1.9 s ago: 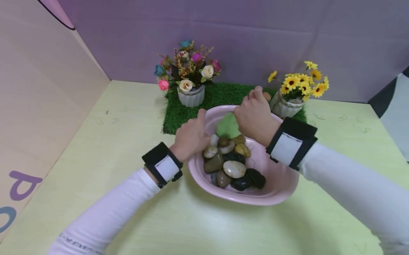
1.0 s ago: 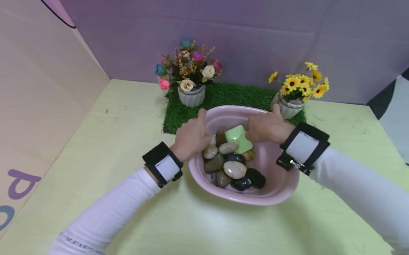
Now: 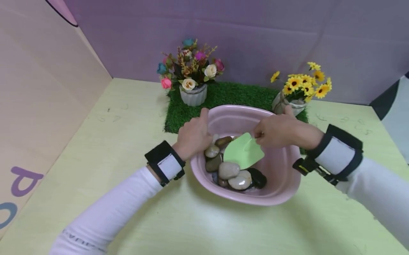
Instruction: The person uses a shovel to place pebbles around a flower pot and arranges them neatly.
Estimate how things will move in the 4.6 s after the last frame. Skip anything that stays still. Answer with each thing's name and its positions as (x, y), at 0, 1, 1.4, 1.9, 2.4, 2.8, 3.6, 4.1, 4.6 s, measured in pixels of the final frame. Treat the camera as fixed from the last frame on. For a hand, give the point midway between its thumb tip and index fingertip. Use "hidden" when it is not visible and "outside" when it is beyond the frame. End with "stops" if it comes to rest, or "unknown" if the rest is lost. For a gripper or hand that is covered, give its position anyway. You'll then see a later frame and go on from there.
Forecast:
green shovel with wooden handle: (245, 150) (258, 161) (251, 165) (242, 171) (235, 166) (236, 166) (237, 169) (236, 169) (242, 158)
cream veined oval pebble: (240, 180) (237, 178) (232, 177) (224, 174) (223, 166) (224, 167) (225, 167) (228, 165) (235, 152)
pale gray oval pebble: (229, 170) (218, 175) (216, 174) (211, 172) (212, 172) (212, 173) (210, 171) (210, 168) (218, 155)
right hand: (263, 139) (273, 153) (267, 163) (256, 173) (247, 162) (248, 164) (249, 168) (247, 167) (254, 155)

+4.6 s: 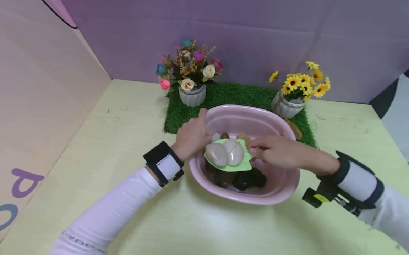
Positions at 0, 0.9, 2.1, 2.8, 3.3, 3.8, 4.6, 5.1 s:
green shovel with wooden handle: (240, 157) (251, 148) (256, 129) (270, 114) (271, 100) (274, 100) (276, 108) (278, 112)
cream veined oval pebble: (234, 152) (246, 142) (251, 123) (266, 108) (268, 95) (270, 94) (270, 105) (272, 109)
pale gray oval pebble: (217, 154) (227, 145) (233, 123) (249, 105) (253, 91) (257, 91) (257, 100) (260, 106)
right hand: (252, 155) (264, 147) (270, 129) (291, 113) (294, 104) (295, 103) (288, 118) (290, 123)

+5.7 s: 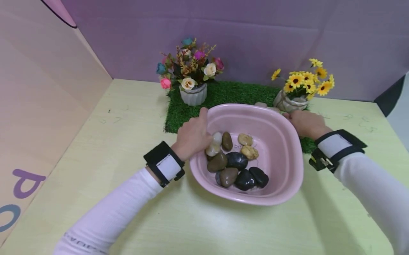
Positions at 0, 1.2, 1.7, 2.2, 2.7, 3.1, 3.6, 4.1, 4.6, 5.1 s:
green shovel with wooden handle: (281, 113) (283, 112) (280, 107) (276, 101) (271, 93) (262, 122) (262, 134) (264, 138) (263, 140) (264, 144)

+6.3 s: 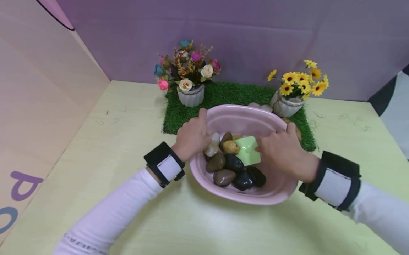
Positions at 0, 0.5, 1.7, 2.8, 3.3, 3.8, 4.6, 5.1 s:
green shovel with wooden handle: (248, 150) (249, 145) (237, 140) (246, 163) (243, 168) (236, 167) (242, 156) (247, 143)
black oval pebble: (234, 163) (234, 163) (234, 163) (236, 169) (226, 175) (219, 171) (230, 158) (235, 143)
mottled yellow pebble: (231, 147) (227, 148) (229, 147) (234, 162) stops
right hand: (261, 150) (259, 138) (241, 129) (254, 152) (252, 157) (245, 158) (254, 148) (263, 137)

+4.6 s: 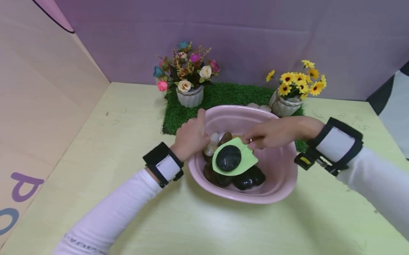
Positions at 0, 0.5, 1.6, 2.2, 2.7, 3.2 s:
green shovel with wooden handle: (240, 156) (246, 143) (243, 113) (244, 99) (247, 95) (252, 94)
black oval pebble: (229, 158) (234, 143) (232, 110) (233, 94) (239, 90) (243, 88)
right hand: (253, 148) (261, 137) (260, 113) (261, 102) (262, 100) (265, 96)

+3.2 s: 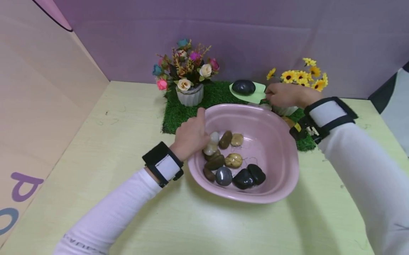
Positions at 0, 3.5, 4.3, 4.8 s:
green shovel with wooden handle: (253, 93) hidden (257, 111) (238, 122)

